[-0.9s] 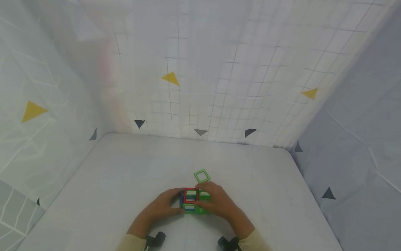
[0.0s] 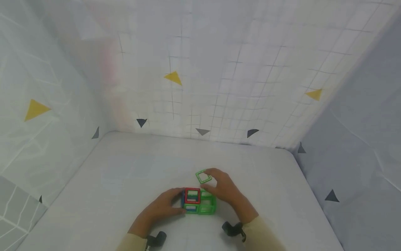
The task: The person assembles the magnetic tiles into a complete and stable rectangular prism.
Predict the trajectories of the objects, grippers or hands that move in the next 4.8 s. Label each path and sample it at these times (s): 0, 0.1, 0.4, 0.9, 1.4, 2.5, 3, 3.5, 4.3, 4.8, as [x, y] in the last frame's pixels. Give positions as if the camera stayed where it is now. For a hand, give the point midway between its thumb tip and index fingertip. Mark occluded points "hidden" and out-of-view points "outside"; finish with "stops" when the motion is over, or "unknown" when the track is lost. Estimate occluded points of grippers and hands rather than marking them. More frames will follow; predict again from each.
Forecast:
light green square magnetic tile: [204, 176] [204, 176] [203, 176] [203, 176] [203, 176] [203, 176] [205, 176] [209, 179] [215, 176] [213, 182]
right hand: [206, 179] [207, 178] [210, 175] [212, 173] [212, 175] [208, 178] [211, 178] [215, 181] [221, 179] [218, 185]

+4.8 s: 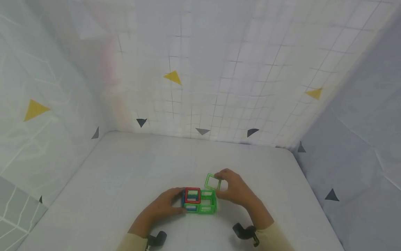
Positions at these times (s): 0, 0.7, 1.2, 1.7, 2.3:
light green square magnetic tile: [213, 182] [210, 192] [208, 196] stops
right hand: [218, 184] [215, 195] stops

